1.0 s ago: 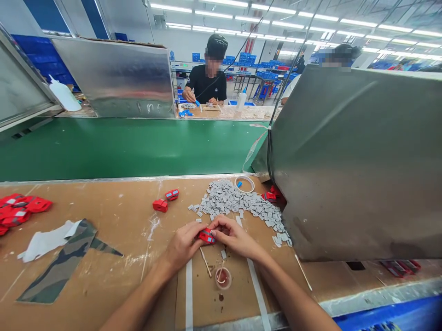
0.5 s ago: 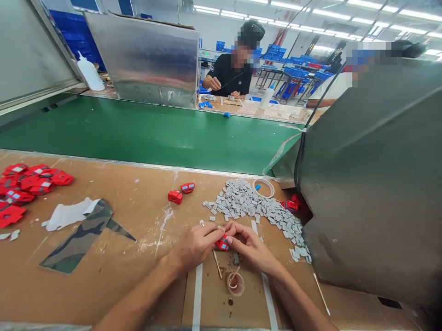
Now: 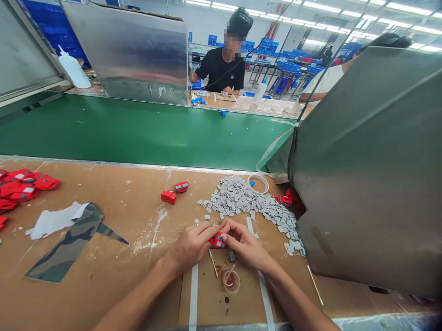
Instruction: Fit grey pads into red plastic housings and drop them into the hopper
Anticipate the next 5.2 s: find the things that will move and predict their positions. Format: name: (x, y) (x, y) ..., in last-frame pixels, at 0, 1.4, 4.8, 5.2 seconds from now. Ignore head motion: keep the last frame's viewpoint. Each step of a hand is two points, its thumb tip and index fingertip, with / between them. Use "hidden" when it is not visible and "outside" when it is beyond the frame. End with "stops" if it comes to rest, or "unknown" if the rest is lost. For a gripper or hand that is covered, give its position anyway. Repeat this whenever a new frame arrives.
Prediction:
red plastic housing: (218, 241) (222, 230) (435, 303) hidden
red plastic housing: (168, 197) (168, 197) (176, 197) (195, 215)
left hand: (212, 235)/(221, 233) (216, 231)/(215, 232) (189, 197)/(182, 191) (206, 227)/(203, 210)
right hand: (221, 235)/(222, 242) (216, 235)/(216, 227) (411, 320)/(403, 308) (272, 303)/(266, 281)

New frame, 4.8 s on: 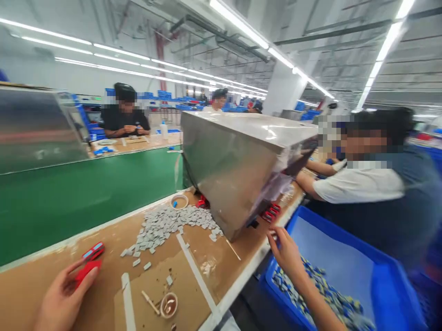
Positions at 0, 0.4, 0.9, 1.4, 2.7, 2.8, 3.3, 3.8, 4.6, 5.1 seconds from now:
red plastic housing: (87, 272) (107, 278) (136, 282) (141, 277) (145, 273) (145, 273) (143, 274) (143, 273) (130, 271) (138, 272)
short wooden glue swab: (166, 304) (166, 304) (167, 300) (171, 298) (152, 260) (152, 260) (156, 261) (176, 300) stops
small grey pad: hidden hidden hidden hidden hidden hidden hidden hidden (178, 231) (158, 248)
left hand: (99, 260)/(94, 259) (121, 276)/(121, 263) (147, 281)/(148, 272) (150, 281)/(152, 268) (151, 275)/(149, 275) (151, 276)/(150, 275) (150, 275)/(150, 272) (149, 276)/(150, 269) (142, 273)/(142, 261) (146, 277)/(150, 260)
right hand: (267, 233)/(265, 229) (207, 293)/(202, 279) (165, 296)/(166, 296) (170, 295)/(172, 297) (152, 258)/(152, 259) (151, 258)/(152, 260) (159, 258)/(159, 260) (179, 270)/(172, 263) (179, 231)/(177, 234) (156, 250)/(159, 249)

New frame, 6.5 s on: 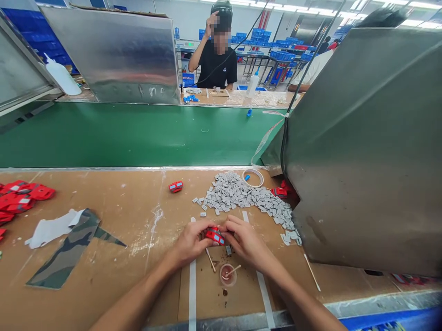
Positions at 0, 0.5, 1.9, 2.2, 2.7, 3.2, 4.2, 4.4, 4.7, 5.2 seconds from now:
red plastic housing: (215, 236) (214, 231) (214, 235) (213, 234) (211, 239) (210, 228) (215, 225) stops
left hand: (215, 242)/(217, 234) (216, 237)/(217, 228) (212, 239)/(216, 234) (211, 236)/(215, 233) (208, 235)/(215, 234) (205, 230)/(212, 226) (210, 227)/(211, 228) (210, 228)/(209, 230) stops
right hand: (221, 230)/(222, 240) (221, 228)/(216, 231) (219, 230)/(222, 238) (217, 230)/(220, 235) (214, 233)/(218, 239) (216, 232)/(212, 223) (210, 229)/(208, 222) (210, 230)/(209, 225) (210, 233)/(212, 229) (208, 232)/(208, 225)

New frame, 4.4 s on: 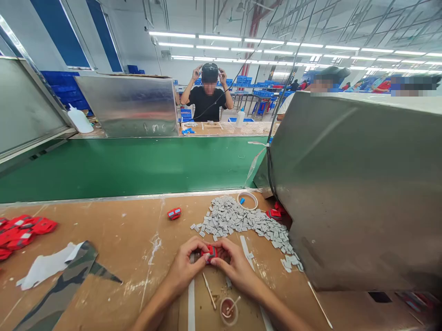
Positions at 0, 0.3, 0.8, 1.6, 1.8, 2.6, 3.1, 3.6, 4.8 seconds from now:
red plastic housing: (212, 253) (213, 255) (212, 253) (206, 255) (205, 255) (205, 246) (206, 247) (204, 242) (206, 252)
left hand: (209, 255)/(209, 258) (209, 256)/(207, 260) (209, 255)/(207, 259) (208, 254)/(206, 257) (210, 254)/(207, 258) (205, 248)/(203, 250) (204, 247)/(203, 254) (207, 250)/(208, 238) (209, 254)/(211, 246)
right hand: (210, 258)/(209, 253) (209, 261)/(211, 257) (208, 260)/(208, 253) (255, 255)/(246, 230) (259, 234)/(247, 225) (203, 251)/(200, 243) (204, 251)/(202, 243) (208, 244)/(206, 240) (210, 251)/(213, 257)

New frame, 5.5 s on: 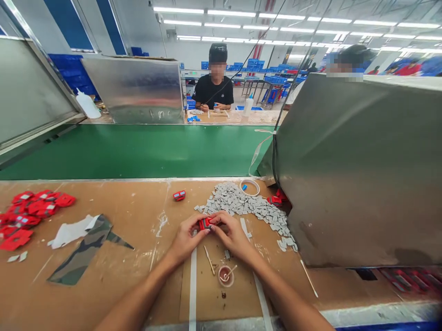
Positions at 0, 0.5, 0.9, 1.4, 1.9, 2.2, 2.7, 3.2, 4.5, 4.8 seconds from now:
left hand: (209, 229)/(210, 218) (207, 229)/(210, 218) (209, 231)/(211, 220) (204, 223)/(203, 219) (205, 225)/(205, 226) (205, 227)/(208, 227) (207, 230)/(208, 231) (205, 227)/(207, 231) (208, 224)/(209, 215) (210, 229)/(213, 220)
right hand: (211, 225)/(210, 227) (211, 227)/(210, 228) (212, 228)/(209, 228) (211, 228)/(209, 215) (211, 227)/(206, 214) (209, 230)/(204, 219) (209, 232)/(204, 222) (208, 230)/(203, 222) (210, 221)/(208, 216) (210, 222)/(208, 225)

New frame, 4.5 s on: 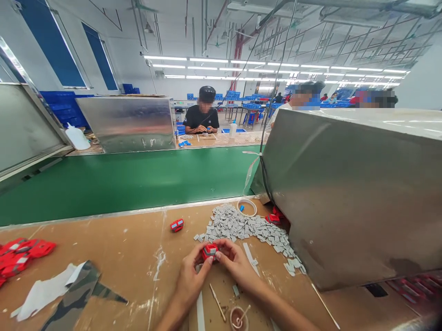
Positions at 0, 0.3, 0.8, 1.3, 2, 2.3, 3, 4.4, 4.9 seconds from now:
red plastic housing: (211, 252) (210, 256) (209, 257) (207, 257) (208, 256) (210, 257) (208, 257) (393, 317) (426, 280)
left hand: (212, 256)/(212, 244) (215, 262)/(216, 249) (213, 264)/(215, 253) (212, 260)/(212, 256) (211, 259)/(212, 255) (211, 258)/(211, 252) (211, 260)/(212, 257) unknown
right hand: (215, 253)/(211, 246) (214, 253)/(213, 257) (214, 258)/(216, 264) (214, 262)/(218, 269) (214, 265)/(216, 270) (214, 266)/(214, 269) (210, 262)/(217, 268) outside (402, 293)/(397, 289)

